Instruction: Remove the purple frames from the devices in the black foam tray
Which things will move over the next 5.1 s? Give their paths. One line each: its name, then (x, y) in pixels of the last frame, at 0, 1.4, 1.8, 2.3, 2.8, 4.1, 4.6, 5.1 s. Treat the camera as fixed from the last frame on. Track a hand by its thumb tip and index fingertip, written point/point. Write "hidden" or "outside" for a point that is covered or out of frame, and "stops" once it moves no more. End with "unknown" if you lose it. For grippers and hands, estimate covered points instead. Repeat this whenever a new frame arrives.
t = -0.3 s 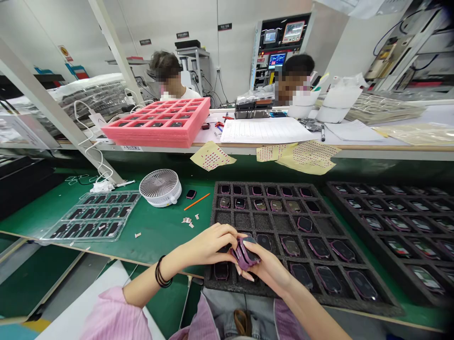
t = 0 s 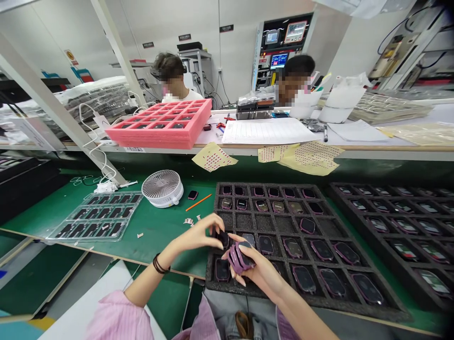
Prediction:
stack of purple-framed watch devices: (240, 257) (264, 241) (259, 237) (259, 237) (255, 239) (259, 244) (256, 235) (257, 236)
small pale plastic piece: (192, 226) (192, 226) (192, 226) (193, 226) (233, 225) (252, 230) hidden hidden
left hand: (226, 245)/(222, 233) (249, 234)/(258, 227) (242, 234)/(254, 228) (194, 226)/(192, 226) (231, 227)/(232, 223) (251, 234)/(254, 232) (236, 232)/(245, 224) (185, 224)/(187, 222)
right hand: (240, 244)/(230, 234) (265, 242)/(276, 221) (258, 235)/(269, 215) (259, 235)/(268, 213) (258, 237)/(266, 216) (261, 242)/(272, 222) (256, 233)/(269, 215) (260, 230)/(264, 212)

